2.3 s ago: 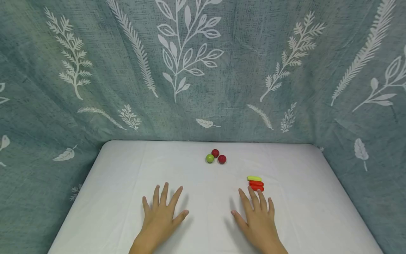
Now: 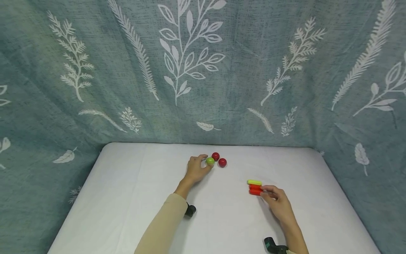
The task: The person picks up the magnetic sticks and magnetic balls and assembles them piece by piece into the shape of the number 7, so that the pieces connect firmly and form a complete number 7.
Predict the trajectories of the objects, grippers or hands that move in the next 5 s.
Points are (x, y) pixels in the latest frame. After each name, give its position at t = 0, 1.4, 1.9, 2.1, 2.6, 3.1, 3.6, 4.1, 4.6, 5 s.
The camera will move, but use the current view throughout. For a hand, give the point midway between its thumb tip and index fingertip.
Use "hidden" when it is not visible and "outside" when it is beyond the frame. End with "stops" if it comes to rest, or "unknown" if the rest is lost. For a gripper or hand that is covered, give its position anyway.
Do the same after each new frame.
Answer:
green magnetic ball: (210, 162) (210, 163) (208, 166) (204, 169) (193, 186) (184, 198) (182, 203) stops
red magnetic stick: (256, 192) (256, 194) (257, 195) (255, 195) (241, 195) (231, 198) (220, 201) (211, 200) (204, 199) (198, 202)
left hand: (215, 158) (215, 161) (213, 164) (210, 167) (199, 183) (192, 195) (189, 200) stops
right hand: (264, 188) (263, 193) (263, 194) (260, 194) (247, 193) (237, 196) (226, 198) (218, 198) (212, 198) (205, 199)

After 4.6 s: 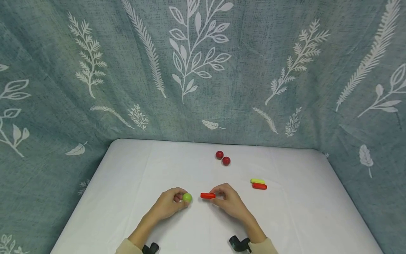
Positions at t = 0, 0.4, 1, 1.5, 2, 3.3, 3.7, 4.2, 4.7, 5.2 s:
red magnetic stick: (208, 195) (202, 198) stops
right hand: (215, 194) (209, 196) (206, 197) (207, 196) (208, 194) (232, 158) (231, 159) (231, 159) (229, 160) (229, 166)

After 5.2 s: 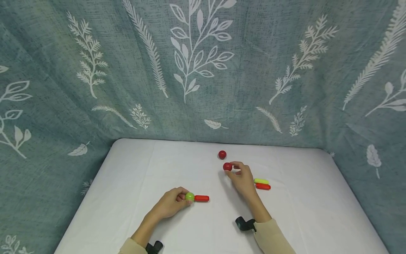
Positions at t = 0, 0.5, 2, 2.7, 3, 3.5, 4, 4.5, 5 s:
red magnetic ball: (228, 167) (226, 179) (215, 199) stops
right hand: (232, 166) (230, 178) (219, 196) (218, 196) (219, 196) (234, 190) (250, 186) (264, 183) (267, 184)

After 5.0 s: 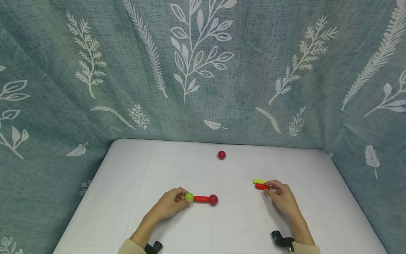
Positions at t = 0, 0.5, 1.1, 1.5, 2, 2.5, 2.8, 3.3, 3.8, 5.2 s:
red magnetic stick: (263, 187) (263, 188) (263, 189) (256, 191) (242, 197) (223, 205) (211, 214) (198, 224) (195, 228) (195, 229)
right hand: (267, 184) (267, 188) (267, 187) (260, 191) (247, 195) (229, 204) (217, 211) (205, 221) (202, 225) (210, 220)

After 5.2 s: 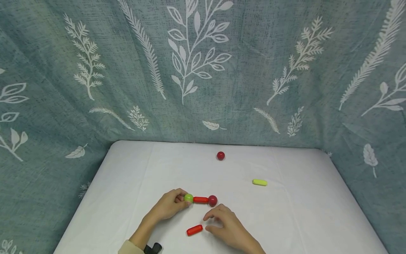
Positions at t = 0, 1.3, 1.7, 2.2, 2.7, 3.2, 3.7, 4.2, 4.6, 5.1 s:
yellow magnetic stick: (259, 182) (259, 182) (259, 182) (259, 182) (259, 183) (259, 182) (259, 182) (254, 184) (247, 188) (240, 194)
right hand: (210, 221) (258, 182) (262, 178) (262, 179) (262, 180) (262, 180) (262, 180) (256, 182) (249, 187) (243, 192)

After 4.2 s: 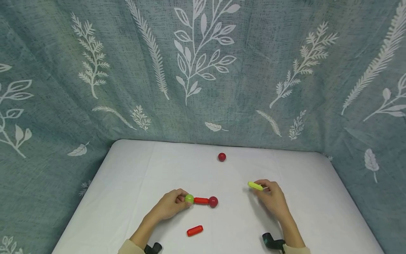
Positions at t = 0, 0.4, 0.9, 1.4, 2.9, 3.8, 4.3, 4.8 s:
yellow magnetic stick: (256, 186) (249, 190) (242, 196) (236, 202) (223, 209) (214, 216) (211, 216) (210, 214)
right hand: (257, 184) (250, 188) (244, 194) (238, 201) (225, 208) (217, 215) stops

